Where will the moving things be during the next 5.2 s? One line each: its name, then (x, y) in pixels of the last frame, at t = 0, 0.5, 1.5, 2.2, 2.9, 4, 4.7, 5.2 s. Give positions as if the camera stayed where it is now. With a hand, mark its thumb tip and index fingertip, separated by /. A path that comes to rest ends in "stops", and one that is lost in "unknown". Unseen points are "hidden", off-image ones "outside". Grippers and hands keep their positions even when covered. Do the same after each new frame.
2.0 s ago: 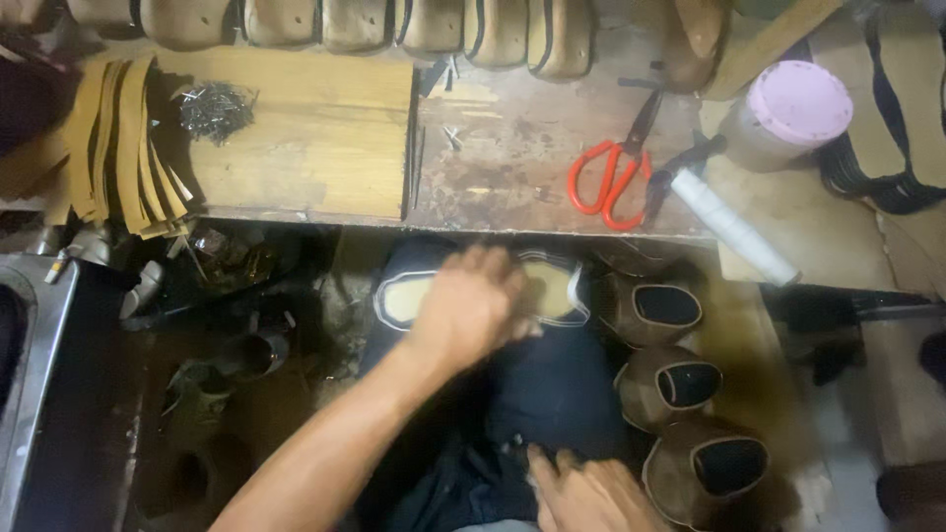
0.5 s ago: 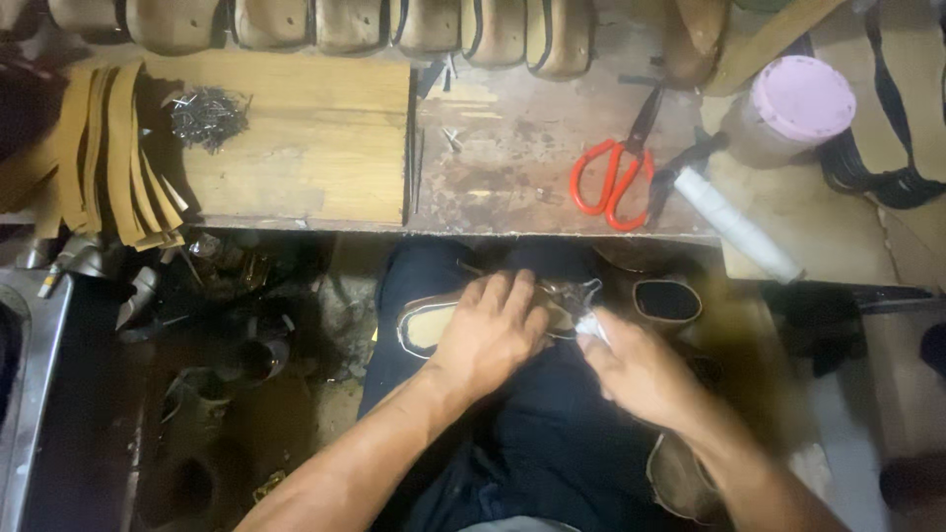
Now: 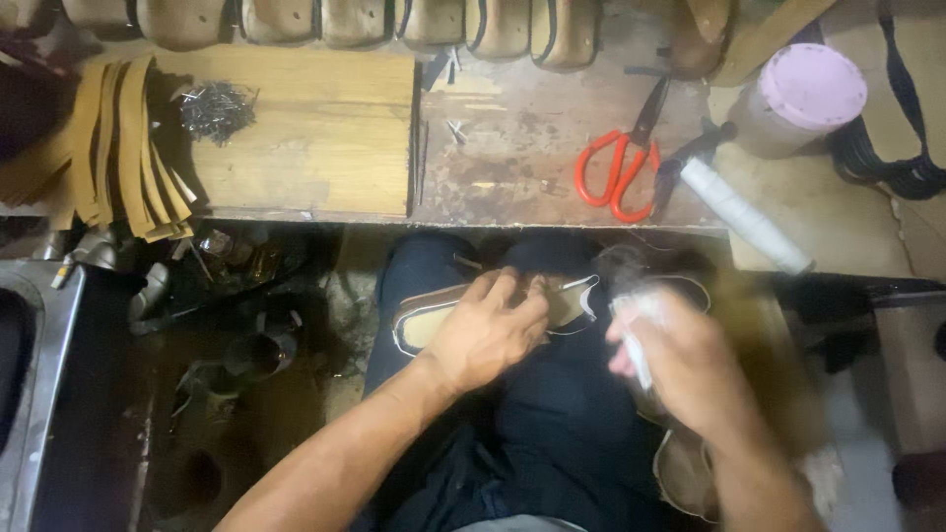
brown leather shoe on a last: (495, 312) (497, 311) (481, 316) (509, 308) (517, 314) (502, 286) (509, 278) (501, 283)
metal pincers with white-wrapped handles: (630, 313) (585, 319) (618, 334) (488, 399) (505, 406) (500, 353) (486, 345) (505, 371)
left hand: (536, 334)/(542, 303) (541, 338)/(534, 312) (579, 303)/(572, 271) (440, 375)/(435, 337) (447, 393)/(448, 357) (444, 335)/(444, 296) (438, 332)/(444, 273) (447, 344)/(446, 283)
right hand: (626, 315)/(614, 313) (594, 322)/(588, 335) (613, 337)/(593, 329) (496, 419)/(485, 392) (520, 431)/(509, 397) (500, 372)/(512, 372) (478, 354)/(491, 353) (501, 388)/(498, 396)

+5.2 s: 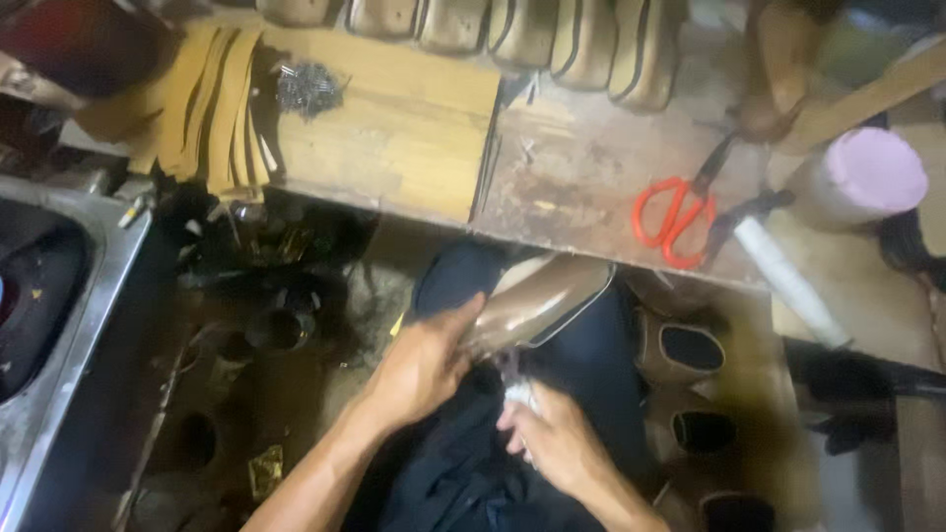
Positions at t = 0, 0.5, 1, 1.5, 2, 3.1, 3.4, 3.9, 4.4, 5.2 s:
brown leather shoe on a last: (535, 303) (535, 320) (520, 336) (519, 336) (500, 407) outside outside (567, 371) (569, 386) (553, 412)
metal pincers with white-wrapped handles: (517, 390) (508, 405) (570, 288) (479, 164) (583, 341) outside (181, 322) (714, 399) (656, 413) (617, 382)
left hand: (471, 352)/(481, 293) (447, 387)/(478, 322) (448, 387)/(469, 322) (465, 382)/(460, 335) (404, 413)/(416, 360) (456, 379)/(440, 347) (396, 334)/(384, 298) (401, 134)/(344, 73) (508, 345)/(527, 271) (568, 386)/(570, 320)
right hand: (511, 406)/(506, 414) (508, 420)/(505, 394) (576, 304)/(567, 286) (477, 181)/(468, 160) (574, 375)/(551, 336) (70, 269)/outside (206, 340)/(129, 275) (672, 408)/(713, 349) (623, 434)/(622, 401) (629, 410)/(603, 358)

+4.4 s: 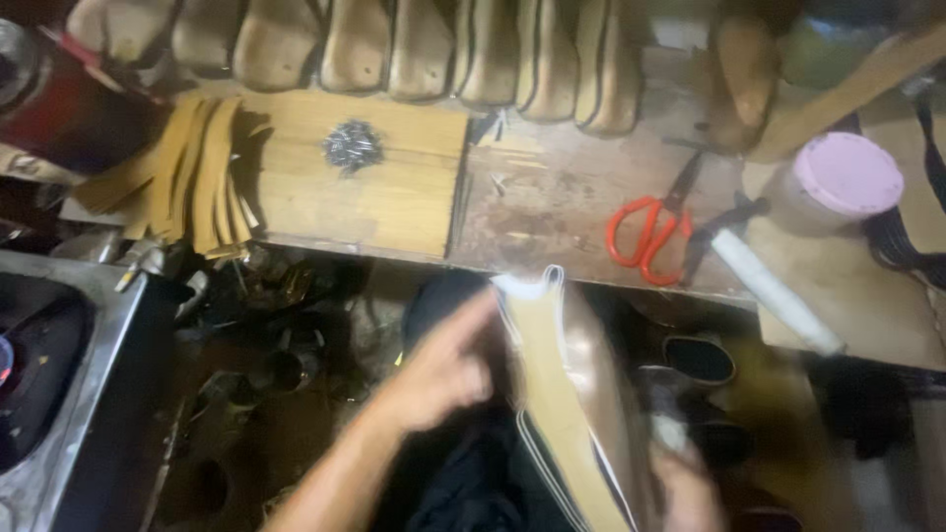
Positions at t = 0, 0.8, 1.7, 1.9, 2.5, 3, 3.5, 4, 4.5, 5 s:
brown leather shoe on a last: (573, 406) (548, 437) (555, 446) (554, 446) (555, 449) (554, 448) (557, 452) stops
metal pincers with white-wrapped handles: (665, 429) (609, 403) (631, 428) (636, 408) (637, 386) (631, 410) (640, 399) (651, 409) (655, 423) (641, 430)
left hand: (492, 374)/(511, 296) (561, 410)/(559, 341) (573, 396)/(571, 341) (583, 404)/(574, 345) (601, 399)/(584, 342) (573, 376)/(581, 347) (581, 381)/(591, 348) (591, 415)/(591, 357) (593, 413)/(593, 362) (586, 408)/(592, 360)
right hand: (632, 453)/(630, 418) (624, 431)/(594, 378) (631, 441)/(625, 436) (651, 431)/(618, 400) (666, 400)/(625, 364) (658, 434)/(612, 365) (665, 417)/(637, 376) (662, 432)/(647, 400) (668, 450)/(633, 379) (649, 456)/(630, 394)

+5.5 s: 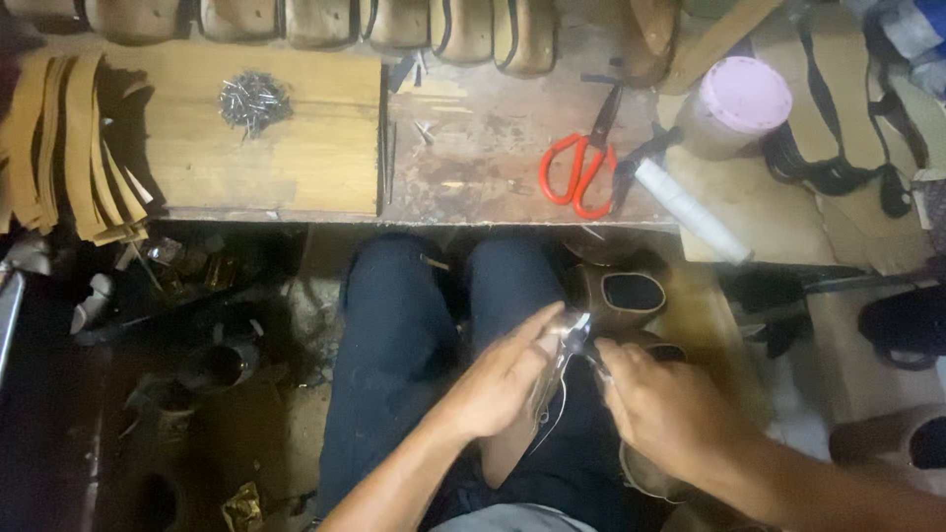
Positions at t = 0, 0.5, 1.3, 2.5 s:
metal pincers with white-wrapped handles: (599, 366) (605, 370) (610, 377) (603, 394)
left hand: (550, 342)/(556, 302) (561, 353)/(555, 312) (563, 368)/(558, 317) (545, 380)/(544, 326)
right hand: (606, 385)/(598, 346) (611, 389)/(606, 359) (623, 408)/(607, 361) (616, 428)/(594, 370)

